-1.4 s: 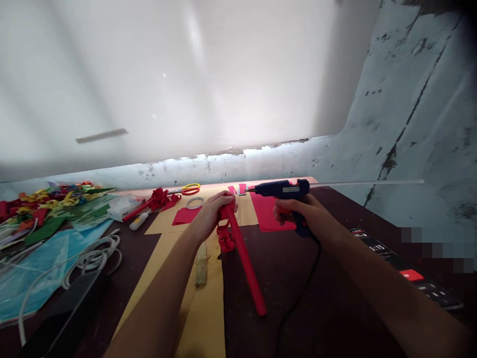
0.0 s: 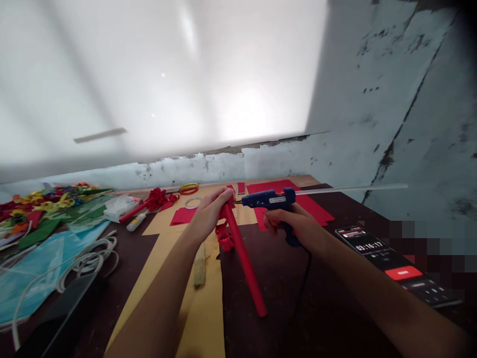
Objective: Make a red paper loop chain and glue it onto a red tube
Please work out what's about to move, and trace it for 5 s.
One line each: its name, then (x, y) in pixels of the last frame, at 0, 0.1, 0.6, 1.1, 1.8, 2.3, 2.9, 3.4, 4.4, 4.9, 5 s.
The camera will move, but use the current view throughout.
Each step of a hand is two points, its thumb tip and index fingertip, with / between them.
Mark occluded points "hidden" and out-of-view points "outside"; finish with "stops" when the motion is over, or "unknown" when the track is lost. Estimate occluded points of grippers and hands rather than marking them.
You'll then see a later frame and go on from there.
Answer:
blue hot glue gun: (274, 202) (275, 202) (274, 202) (274, 203) (299, 185) (266, 215) (213, 248) (214, 247) (214, 254) (216, 243) (217, 238)
red paper tube: (245, 259) (245, 259) (245, 259) (244, 259) (243, 255) (206, 235) (162, 211) (155, 207) (171, 179) (180, 185) (180, 186)
red paper loop chain: (224, 239) (224, 239) (224, 238) (224, 238) (223, 236) (193, 235) (152, 233) (140, 227) (162, 201) (165, 203) (167, 206)
right hand: (265, 211)/(279, 226) (265, 212)/(279, 226) (265, 213)/(281, 226) (265, 215)/(280, 228) (283, 196)/(286, 204) (259, 224)/(264, 231) (207, 256)/(220, 256) (211, 251)/(229, 253) (213, 258)/(228, 260) (215, 247)/(227, 252) (214, 243)/(227, 247)

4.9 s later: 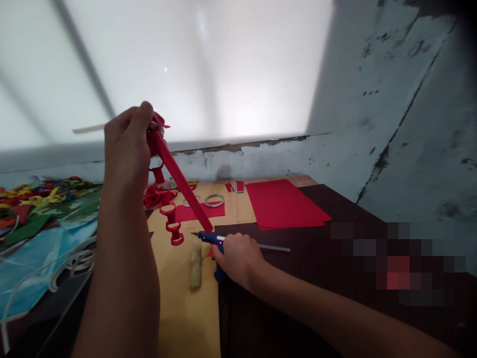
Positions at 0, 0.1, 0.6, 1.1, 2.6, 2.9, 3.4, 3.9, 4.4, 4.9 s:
blue hot glue gun: (216, 242) (217, 237) (211, 267) (197, 244) stops
red paper tube: (182, 183) (182, 184) (180, 188) (268, 216) (303, 210) (300, 210) (302, 215) stops
red paper loop chain: (166, 202) (169, 204) (169, 210) (254, 241) (254, 242) (254, 245) (253, 248) stops
left hand: (151, 108)/(166, 125) (151, 108)/(167, 124) (145, 75)/(167, 103) (252, 153)/(250, 171) (262, 204)/(262, 200) (257, 205)/(265, 199) (257, 209)/(267, 206) (259, 209)/(268, 206) (263, 213)/(266, 210) (260, 218)/(264, 216)
right hand: (214, 246)/(227, 250) (214, 242)/(227, 246) (209, 237)/(219, 244) (263, 209)/(254, 203) (288, 207)/(284, 209) (284, 208)/(282, 210) (281, 211)/(278, 212) (279, 216)/(274, 213) stops

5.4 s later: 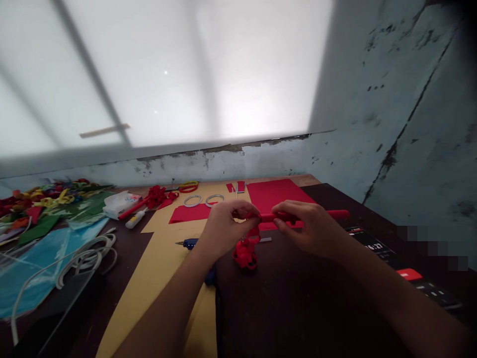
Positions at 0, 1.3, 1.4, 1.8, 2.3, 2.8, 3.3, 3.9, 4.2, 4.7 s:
red paper tube: (300, 217) (303, 216) (303, 216) (312, 218) (315, 219) (308, 216) (287, 204) (252, 182) stops
red paper loop chain: (245, 251) (249, 250) (249, 250) (251, 253) (251, 252) (251, 253) (244, 250) (233, 240) stops
thin wooden stick: (237, 189) (237, 189) (237, 189) (237, 189) (237, 189) (237, 189) (237, 189) (237, 189) (224, 188) (221, 190)
left hand: (259, 219)/(262, 217) (259, 225)/(270, 223) (260, 225)/(269, 224) (259, 225)/(266, 224) (261, 226)/(266, 223) (263, 232)/(272, 226) (247, 218)/(263, 216) (227, 202)/(236, 196) stops
right hand: (277, 222)/(272, 218) (269, 228)/(265, 224) (270, 228)/(265, 224) (268, 228)/(265, 225) (276, 228)/(267, 227) (275, 231)/(269, 219) (283, 214)/(278, 209) (235, 212)/(237, 210) (232, 210)/(235, 207) (254, 221)/(255, 219)

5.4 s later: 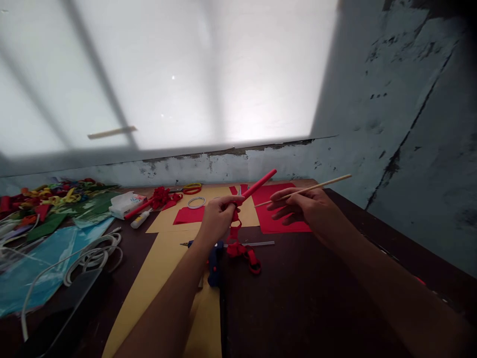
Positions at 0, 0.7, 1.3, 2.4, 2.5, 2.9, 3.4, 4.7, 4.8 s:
red paper tube: (257, 186) (257, 184) (258, 184) (233, 179) (226, 182) (215, 183) (216, 192) (221, 189) (221, 189)
red paper loop chain: (239, 248) (237, 246) (238, 245) (250, 245) (251, 244) (254, 244) stops
thin wooden stick: (304, 190) (257, 254) (257, 258) (304, 243) (310, 239) (326, 233) (326, 223) (330, 234) (329, 233)
left hand: (234, 205)/(244, 198) (240, 210)/(251, 203) (244, 210)/(252, 203) (240, 203)/(239, 192) (242, 205)/(241, 193) (246, 206)/(243, 198) (246, 204)/(243, 197) stops
right hand: (282, 202)/(272, 203) (250, 233)/(242, 224) (252, 234)/(243, 232) (270, 225)/(261, 233) (275, 222)/(266, 232) (284, 221)/(274, 232) (288, 215)/(282, 221) (287, 222)/(277, 232) (286, 223)/(276, 232)

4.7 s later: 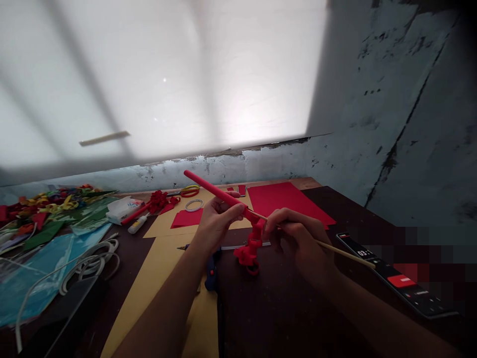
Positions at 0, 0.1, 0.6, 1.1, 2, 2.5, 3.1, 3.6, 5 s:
red paper tube: (215, 192) (215, 192) (216, 193) (217, 192) (205, 194) (212, 194) (213, 191) (212, 194) (217, 197)
thin wooden stick: (309, 240) (308, 239) (307, 239) (308, 240) (307, 228) (282, 224) (285, 225) (287, 224) (286, 231)
left hand: (244, 205)/(239, 195) (243, 204)/(238, 195) (241, 206)/(237, 195) (242, 209)/(235, 190) (237, 202)/(229, 192) (243, 207)/(238, 193) (250, 213)/(245, 199) (252, 214)/(247, 205) (260, 220)/(253, 206)
right hand: (281, 223)/(271, 234) (281, 224)/(270, 234) (280, 223)/(269, 234) (277, 224)/(267, 236) (284, 216)/(274, 225) (254, 228)/(260, 213) (260, 217)/(258, 214) (260, 217)/(259, 213) (264, 222)/(260, 221)

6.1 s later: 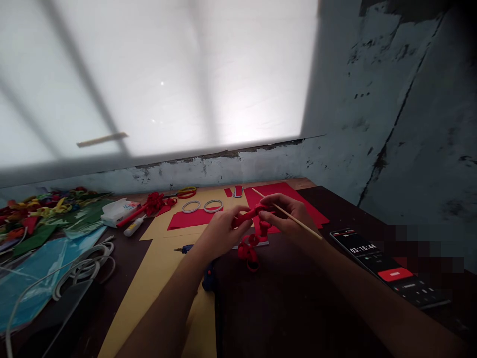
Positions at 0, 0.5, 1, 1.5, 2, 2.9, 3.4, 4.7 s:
red paper tube: (237, 221) (204, 224) (201, 239) (201, 237) (201, 236) (208, 223) (204, 227) (169, 234)
red paper loop chain: (252, 241) (250, 241) (251, 241) (250, 243) (250, 243) (254, 246) (252, 243) (260, 204)
thin wooden stick: (287, 213) (287, 215) (283, 218) (282, 219) (284, 216) (276, 228) (285, 209) (303, 193)
left hand: (254, 223)/(255, 212) (240, 217)/(240, 212) (249, 220)/(251, 213) (251, 222)/(254, 212) (247, 224)/(252, 217) (254, 233)/(258, 230) (246, 222)/(247, 223) (213, 207)/(215, 205)
right hand: (261, 212)/(262, 205) (265, 213)/(264, 205) (260, 218)/(260, 212) (261, 220)/(259, 214) (262, 215)/(261, 210) (263, 227)/(259, 225) (272, 216)/(267, 210) (293, 199)/(295, 194)

